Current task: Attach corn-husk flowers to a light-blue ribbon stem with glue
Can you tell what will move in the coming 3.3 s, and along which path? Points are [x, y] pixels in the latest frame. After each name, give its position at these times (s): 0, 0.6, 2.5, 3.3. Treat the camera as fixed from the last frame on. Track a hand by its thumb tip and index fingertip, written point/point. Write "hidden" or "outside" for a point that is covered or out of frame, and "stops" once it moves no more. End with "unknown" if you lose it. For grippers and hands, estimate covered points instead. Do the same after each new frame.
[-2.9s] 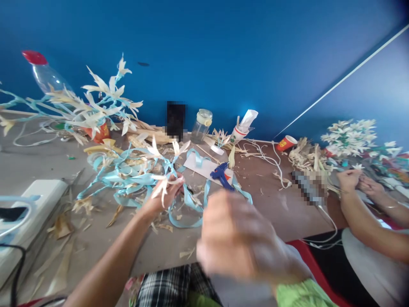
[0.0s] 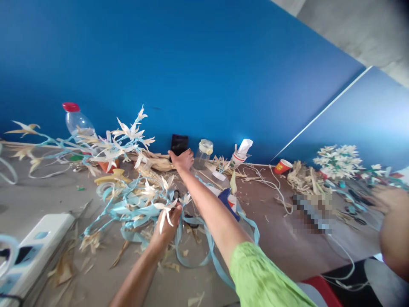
right hand: [170, 153]/[189, 150] [169, 150]/[185, 150] [169, 166]/[176, 160] [176, 170]/[178, 164]

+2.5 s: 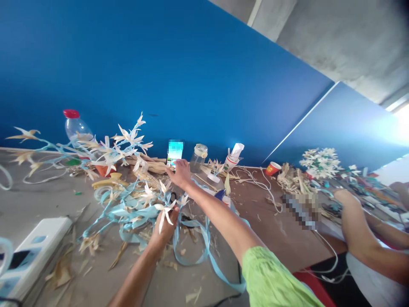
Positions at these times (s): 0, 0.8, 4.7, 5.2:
right hand: [167, 169]/[173, 163] [173, 173]/[175, 167] [177, 178]/[183, 177] [185, 168]/[187, 170]

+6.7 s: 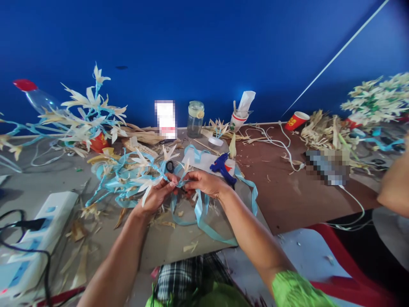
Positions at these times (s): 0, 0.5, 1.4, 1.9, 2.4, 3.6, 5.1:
long light-blue ribbon: [199, 211] [202, 209] [201, 212] [201, 212] [203, 211] [212, 210] [221, 206]
left hand: [175, 183]/[175, 184] [176, 180]/[174, 180] [179, 185]/[178, 183] [180, 185]/[179, 183] [179, 184]/[179, 185] [181, 183]/[181, 177] [181, 184]/[181, 181]
right hand: [182, 189]/[182, 185] [188, 181]/[185, 180] [179, 180]/[185, 182] [182, 182]/[185, 180] [183, 181]/[186, 179] [184, 177]/[185, 178] [192, 176]/[189, 177]

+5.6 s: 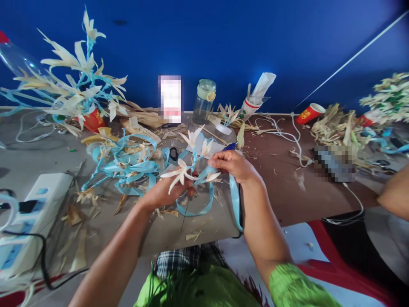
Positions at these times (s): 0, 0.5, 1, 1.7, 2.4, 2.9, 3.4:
corn-husk flower sprig with light-blue stem: [193, 166] [174, 158] [170, 159] [172, 157] [142, 152] [126, 153] hidden
long light-blue ribbon: [234, 194] [214, 203] [210, 201] [210, 198] [196, 199] [201, 191] [200, 186]
left hand: [195, 184]/[197, 182] [186, 170]/[180, 166] [187, 167]/[179, 165] [189, 170]/[183, 165] [165, 156]/[158, 155] [155, 153]/[149, 155] unknown
right hand: [209, 162]/[211, 167] [188, 184]/[192, 188] [187, 180]/[189, 181] [191, 168]/[192, 164] [191, 179]/[176, 170] [187, 186]/[180, 180] [221, 176]/[207, 175]

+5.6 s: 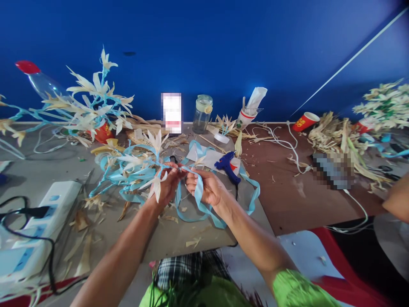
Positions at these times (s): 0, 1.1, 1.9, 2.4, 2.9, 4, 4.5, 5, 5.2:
corn-husk flower sprig with light-blue stem: [158, 164] [159, 171] [157, 162] [174, 162] [170, 162] stops
long light-blue ribbon: [199, 196] [199, 195] [200, 204] [201, 206] [203, 206] [204, 207] [202, 208] [198, 207] [195, 207]
left hand: [180, 169]/[177, 169] [183, 172]/[175, 165] [174, 165]/[168, 164] [184, 177]/[184, 168] [185, 173]/[179, 168] unknown
right hand: [190, 170]/[192, 169] [191, 170]/[195, 171] [188, 182]/[185, 171] [196, 168]/[191, 171] [193, 165]/[190, 165] [188, 171]/[189, 175] [187, 173]/[187, 177] [186, 179]/[183, 184] [184, 181]/[184, 186]

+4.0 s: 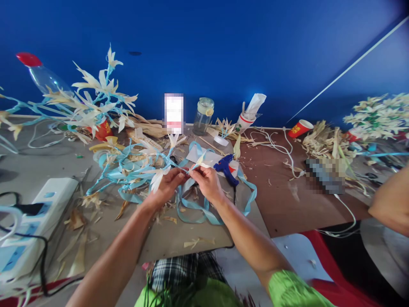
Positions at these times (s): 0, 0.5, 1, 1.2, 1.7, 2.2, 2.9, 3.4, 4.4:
corn-husk flower sprig with light-blue stem: [173, 163] [172, 165] [170, 164] [173, 164] [177, 166] [176, 165] [184, 163] [182, 163] [178, 165]
right hand: [190, 172]/[190, 175] [188, 174]/[188, 178] [187, 179]/[184, 184] [186, 181]/[185, 186] [185, 178]/[185, 181] [189, 173]/[187, 176] [189, 172]/[190, 174] [187, 174]/[189, 176] [186, 177]/[185, 177]

